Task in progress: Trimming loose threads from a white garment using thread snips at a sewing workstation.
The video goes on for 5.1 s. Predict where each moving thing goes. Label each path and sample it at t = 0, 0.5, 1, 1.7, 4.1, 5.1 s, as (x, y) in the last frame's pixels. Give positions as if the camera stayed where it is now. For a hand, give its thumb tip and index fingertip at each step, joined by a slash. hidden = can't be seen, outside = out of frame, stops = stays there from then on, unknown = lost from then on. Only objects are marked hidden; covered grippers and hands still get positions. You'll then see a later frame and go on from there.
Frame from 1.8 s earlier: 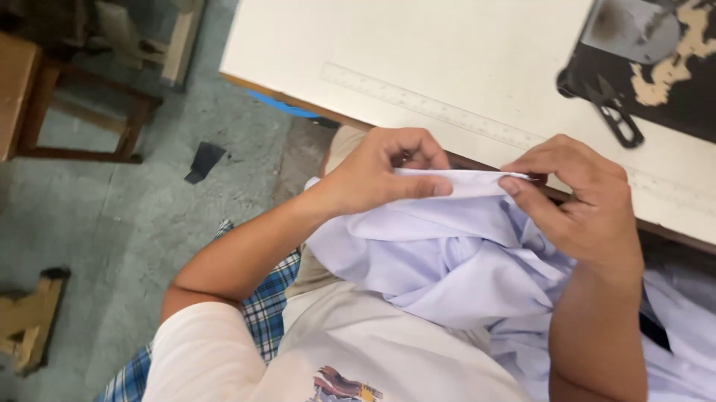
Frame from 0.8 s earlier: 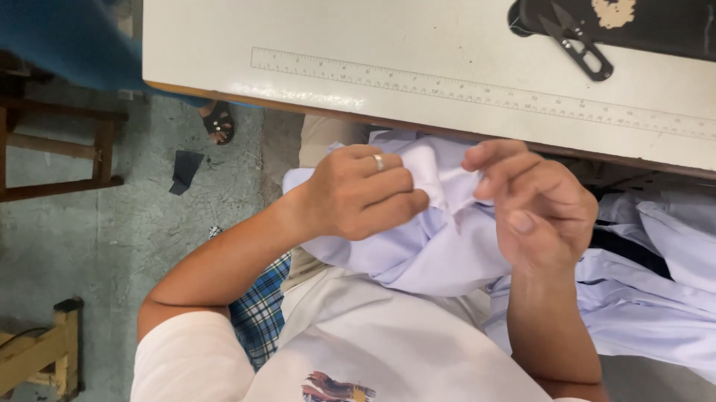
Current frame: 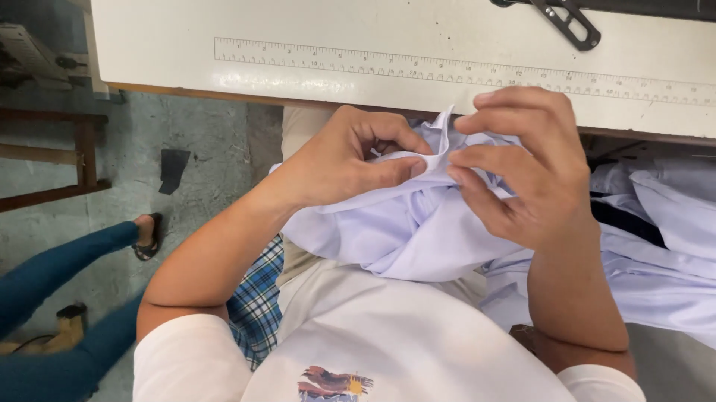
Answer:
white garment: (414, 218) (405, 215) (409, 218) (384, 242) (375, 225) (422, 212)
left hand: (423, 167)/(432, 163) (422, 165)/(433, 159) (436, 169)/(448, 162) (389, 188)/(376, 183) (388, 175)/(404, 162) (422, 141)/(413, 159)
right hand: (453, 160)/(456, 160) (500, 183)/(500, 175) (456, 152)/(457, 159) (411, 207)/(422, 170) unknown

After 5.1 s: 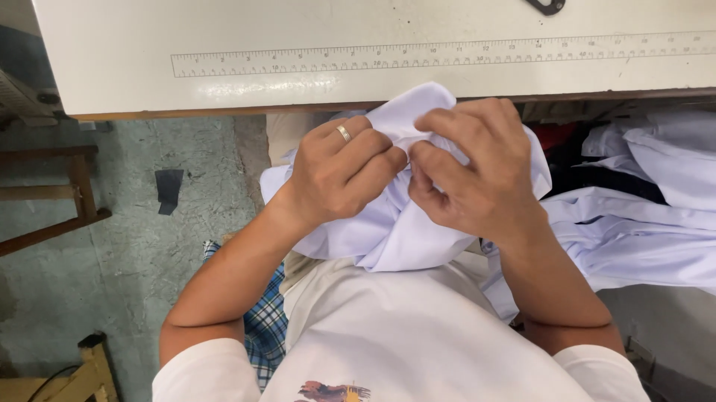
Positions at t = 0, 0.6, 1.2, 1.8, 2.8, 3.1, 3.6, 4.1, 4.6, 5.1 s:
white garment: (403, 212) (423, 209) (411, 216) (408, 208) (419, 206) (421, 207) (421, 211) (424, 210) (420, 215) (417, 216)
left hand: (392, 141)/(387, 160) (413, 149)/(393, 161) (414, 138)/(428, 132) (413, 140)/(405, 144) (431, 149)/(436, 148) (439, 151)/(443, 143) (440, 159)/(445, 150) (446, 154)/(448, 150) (446, 162)/(449, 159) (420, 166)/(434, 161)
right hand: (425, 145)/(421, 151) (531, 137)/(531, 142) (409, 171)/(455, 128) (429, 142)/(438, 139) (545, 126)/(538, 125) (479, 160)/(491, 133) (533, 138)/(544, 144) (506, 143)/(511, 138) (480, 173)/(484, 176) (447, 192)/(437, 128)

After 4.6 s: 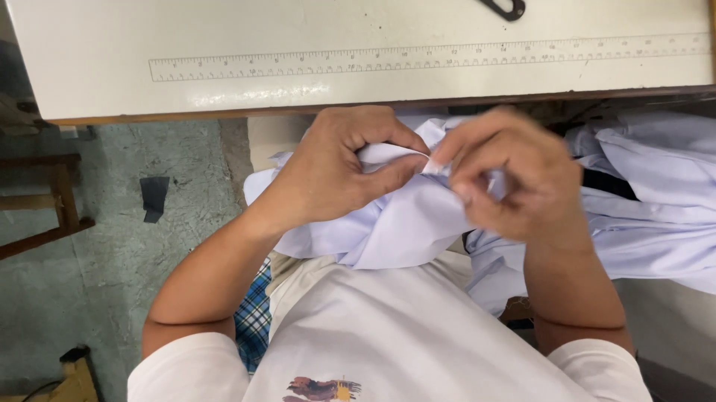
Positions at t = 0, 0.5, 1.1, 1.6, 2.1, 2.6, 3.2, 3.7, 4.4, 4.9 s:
white garment: (397, 212) (392, 212) (388, 198) (376, 219) (364, 220) (355, 233) (365, 224) (379, 213) (343, 213) (342, 217)
black thread snips: (503, 8) (503, 8) (503, 8) (503, 8) (503, 8) (503, 8) (503, 8) (503, 8) (423, 109) (343, 153)
left hand: (420, 160)/(423, 157) (394, 164)/(407, 158) (346, 143)/(339, 129) (343, 163)/(332, 164) (327, 167)/(331, 159) (335, 173)/(324, 142) (350, 160)/(352, 145) (346, 153)/(341, 140) (296, 128)/(313, 137) (299, 143)/(320, 147)
right hand: (453, 170)/(457, 173) (420, 189)/(410, 127) (390, 147)/(405, 143) (363, 165)/(373, 148) (350, 168)/(353, 149) (350, 162)/(349, 153) (372, 151)/(361, 148) (414, 85)/(408, 74) (420, 101)/(426, 84) (350, 148)/(354, 134)

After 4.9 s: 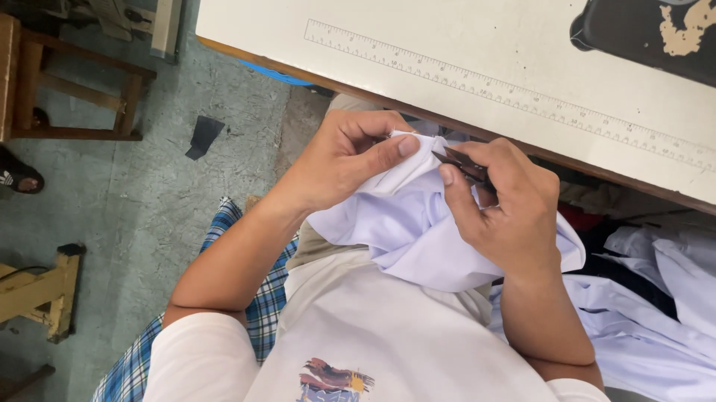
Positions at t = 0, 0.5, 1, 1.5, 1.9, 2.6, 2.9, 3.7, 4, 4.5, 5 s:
white garment: (420, 223) (416, 223) (423, 224) (420, 227) (422, 219) (438, 231) (452, 225) (453, 219) (452, 223) (456, 221) (435, 224)
black thread snips: (468, 168) (463, 166) (468, 165) (463, 166) (485, 211) (616, 104) (667, 61) hidden hidden hidden hidden
left hand: (413, 143)/(424, 154) (414, 146)/(423, 155) (419, 146)/(424, 158) (418, 148)/(422, 160) (417, 146)/(424, 159) (435, 155)/(427, 165) (433, 114)/(428, 135) (428, 185)/(425, 201) (423, 208)/(426, 219) (426, 204)/(422, 207) (435, 171)/(428, 178)
right hand: (448, 165)/(457, 154) (448, 164)/(454, 155) (454, 164)/(459, 155) (450, 163)/(455, 160) (441, 203)/(455, 195) (468, 155)/(483, 165) (618, 56)/(656, 43) (479, 190)/(483, 179) (466, 189)/(468, 192) (433, 218)/(450, 187) (462, 174)/(454, 183)

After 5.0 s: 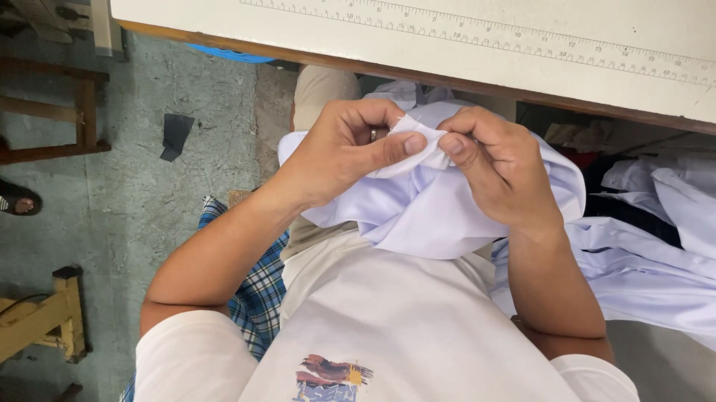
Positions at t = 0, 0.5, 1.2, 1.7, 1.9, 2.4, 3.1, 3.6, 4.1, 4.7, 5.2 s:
white garment: (425, 195) (421, 196) (413, 196) (407, 198) (427, 188) (438, 190) (433, 192) (432, 194) (449, 178) (441, 182) (439, 184)
left hand: (417, 139)/(411, 148) (428, 125)/(427, 139) (438, 115)/(420, 140) (445, 121)/(430, 148) (432, 102)/(391, 133) (416, 221)/(404, 174) (431, 176)/(426, 173) (437, 175)/(430, 174) (436, 147)/(374, 165) (445, 151)/(445, 147) (445, 152)/(444, 149)
right hand: (446, 137)/(440, 147) (446, 136)/(451, 133) (443, 139)/(452, 122) (470, 157)/(468, 164) (501, 125)/(502, 125) (489, 123)/(472, 132) (463, 179)/(471, 153) (472, 137)/(472, 135) unknown

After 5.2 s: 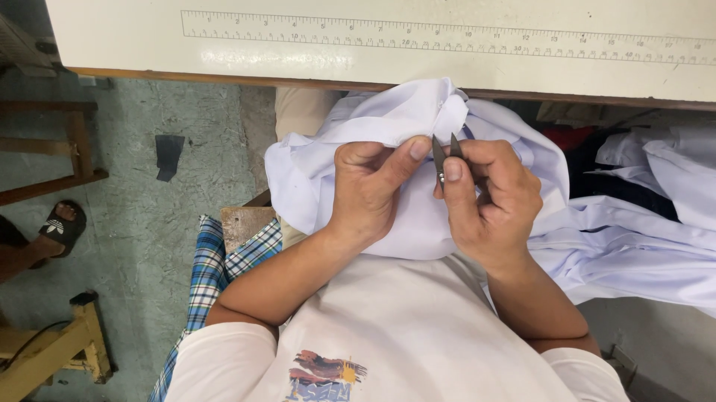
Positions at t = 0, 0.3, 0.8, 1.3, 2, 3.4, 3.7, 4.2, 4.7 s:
white garment: (416, 184) (417, 184) (391, 200) (395, 205) (385, 196) (426, 209) (438, 206) (476, 191) (505, 179)
black thread snips: (450, 160) (498, 155) (435, 163) (417, 142) (414, 133) hidden hidden hidden hidden
left hand: (419, 152)/(417, 149) (423, 154)/(415, 144) (383, 163)/(381, 147) (354, 169)/(332, 186) (356, 147)/(359, 139) (465, 105)/(463, 83) (428, 144)/(436, 133) (411, 204)/(422, 110) (534, 132)/(539, 124)
right hand: (455, 158)/(445, 158) (486, 155)/(479, 135) (392, 182)/(406, 152) (384, 169)/(387, 156) (383, 134)/(398, 135) (460, 88)/(495, 59) (578, 49)/(576, 50) unknown

